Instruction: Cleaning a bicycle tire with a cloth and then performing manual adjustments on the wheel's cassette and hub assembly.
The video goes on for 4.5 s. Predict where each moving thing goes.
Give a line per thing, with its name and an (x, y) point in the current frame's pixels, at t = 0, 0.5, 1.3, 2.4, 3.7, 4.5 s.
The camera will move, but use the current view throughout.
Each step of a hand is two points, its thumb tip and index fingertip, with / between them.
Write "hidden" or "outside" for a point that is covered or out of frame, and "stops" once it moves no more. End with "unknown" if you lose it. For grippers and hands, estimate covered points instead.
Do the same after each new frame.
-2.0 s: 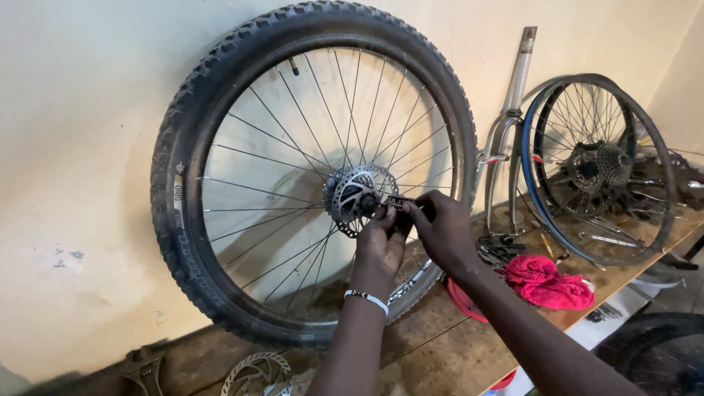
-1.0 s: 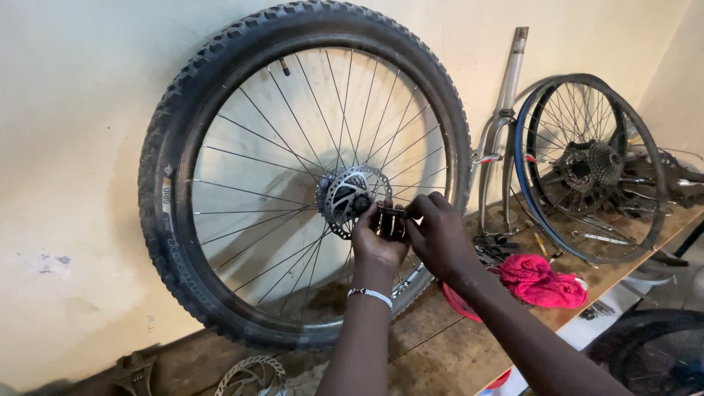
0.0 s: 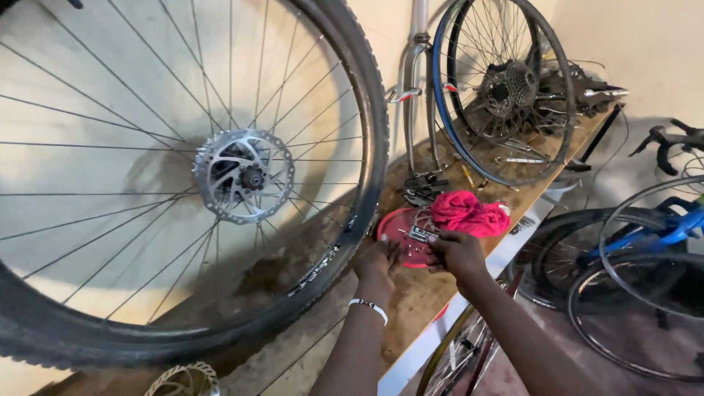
folding multi-tool: (422, 235) (432, 248) (406, 223) (248, 190) (243, 192) (265, 171)
bicycle wheel with knobby tire and disc rotor: (222, 167) (222, 167) (222, 167) (217, 166) (212, 161) (209, 161)
left hand: (386, 236)/(390, 238) (403, 252)/(408, 255) (394, 214)/(390, 217) (179, 232)/(194, 233) stops
right hand: (429, 240)/(432, 240) (441, 252)/(441, 255) (414, 232)/(412, 231) (244, 187)/(242, 201) (255, 181)/(233, 192) (274, 193)/(284, 193)

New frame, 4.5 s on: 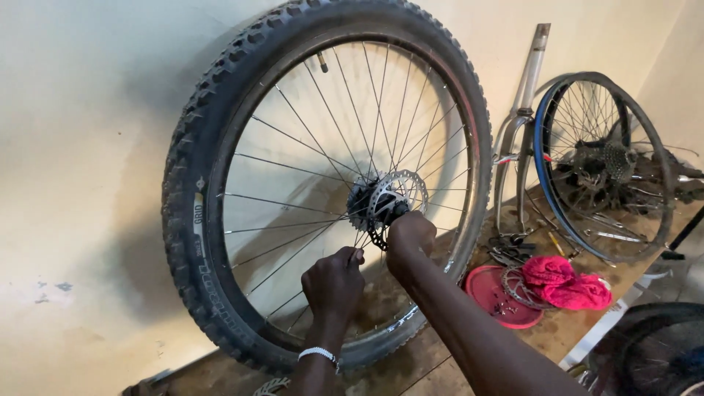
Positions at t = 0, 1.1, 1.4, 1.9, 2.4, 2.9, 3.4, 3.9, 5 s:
folding multi-tool: (398, 213) (401, 214) (399, 209) (399, 209) (401, 218) (416, 244) (416, 237) (426, 237) (426, 232)
left hand: (355, 253)/(360, 259) (355, 253)/(360, 261) (364, 246)/(360, 260) (363, 246)/(358, 266) (361, 251)/(358, 267) (362, 251)/(360, 261) (370, 248)/(365, 264) (371, 247)/(370, 265) (373, 241)/(378, 262)
right hand: (405, 234)/(411, 236) (416, 217)/(410, 222) (412, 217)/(407, 229) (417, 220)/(412, 231) (409, 196)/(408, 223) (422, 215)/(409, 236) (419, 224)/(412, 238) (429, 216)/(417, 230) (426, 216)/(417, 233)

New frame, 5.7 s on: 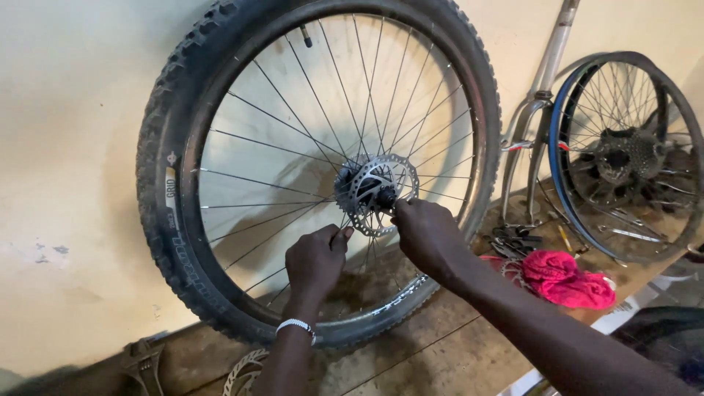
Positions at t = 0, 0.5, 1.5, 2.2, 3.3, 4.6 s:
folding multi-tool: (397, 209) (407, 215) (410, 218) (401, 211) (407, 216) (399, 226)
left hand: (341, 230)/(345, 251) (343, 229)/(345, 245) (344, 228)/(344, 247) (343, 229)/(343, 249) (345, 231)/(342, 246) (396, 208)/(411, 216)
right hand: (398, 228)/(402, 226) (398, 206)/(399, 221) (412, 203)/(397, 229) (396, 218)/(402, 216) (399, 211)/(396, 212) (396, 224)/(409, 214)

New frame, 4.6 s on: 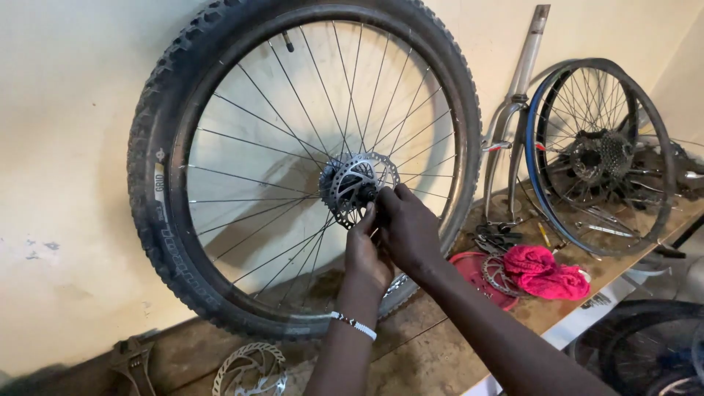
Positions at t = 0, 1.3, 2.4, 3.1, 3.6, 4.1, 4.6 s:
folding multi-tool: (380, 216) (389, 229) (397, 223) (390, 221) (389, 222) (392, 222) (401, 213)
left hand: (375, 197)/(390, 206) (387, 206)/(389, 217) (385, 208)/(392, 207) (382, 210)/(387, 208) (383, 216)/(386, 209) stops
right hand: (377, 214)/(389, 206) (400, 228)/(399, 225) (403, 232)/(401, 201) (406, 225)/(396, 209) (388, 214)/(400, 229) (410, 209)/(407, 200) (388, 216)/(402, 211)

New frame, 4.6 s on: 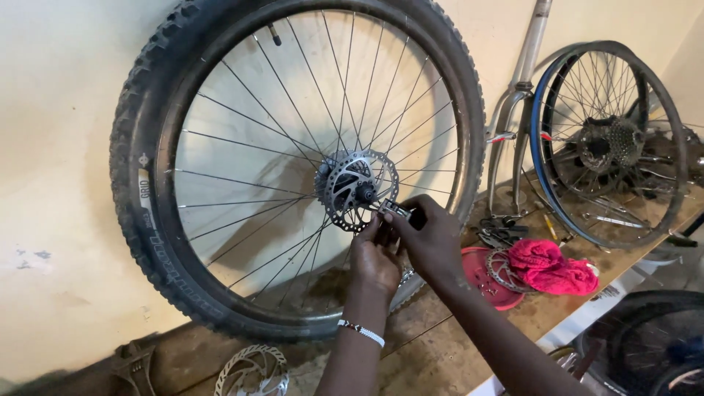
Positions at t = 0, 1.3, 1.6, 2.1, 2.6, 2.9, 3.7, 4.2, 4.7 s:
folding multi-tool: (397, 211) (389, 216) (392, 219) (390, 214) (410, 224) (464, 255) (513, 299) (496, 273) (416, 248)
left hand: (375, 214)/(380, 213) (370, 211)/(383, 212) (383, 213)/(386, 210) (365, 204)/(373, 205) (388, 210)/(392, 211) (434, 243)/(436, 249) (481, 294)/(484, 298) (469, 271)/(467, 278) (389, 227)/(397, 245)
right hand: (384, 214)/(398, 209) (401, 221)/(385, 216) (408, 201)/(412, 212) (392, 215)/(399, 200) (419, 232)/(423, 217) (472, 262)/(479, 250) (520, 302)/(525, 300) (501, 282)/(501, 268) (410, 243)/(408, 244)

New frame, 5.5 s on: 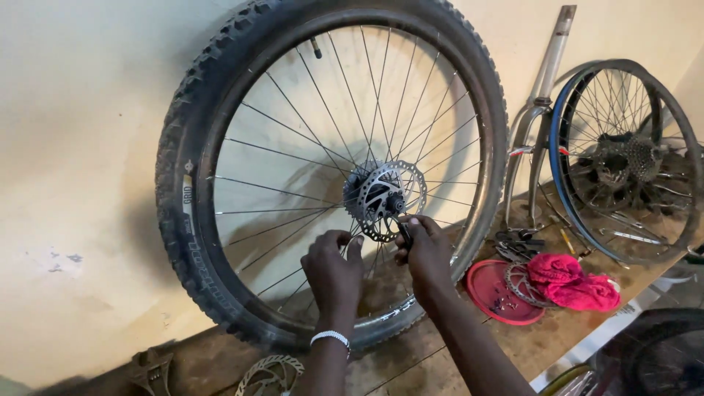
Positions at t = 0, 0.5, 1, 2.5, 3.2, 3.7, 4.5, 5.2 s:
folding multi-tool: (404, 231) (400, 225) (391, 203) (388, 204) (396, 203) (395, 203) (388, 211) (383, 206)
left hand: (358, 242)/(347, 236) (354, 241)/(351, 245) (357, 235)/(353, 248) (349, 241)/(351, 252) (348, 246)/(351, 258) (350, 246)/(352, 261) (351, 251)/(354, 265) (352, 241)/(349, 251)
right hand: (415, 222)/(399, 221) (408, 221)/(395, 219) (406, 201)/(385, 222) (403, 200)/(388, 218) (412, 213)/(410, 223) (421, 202)/(407, 218) (407, 193)/(404, 206) (387, 190)/(398, 212)

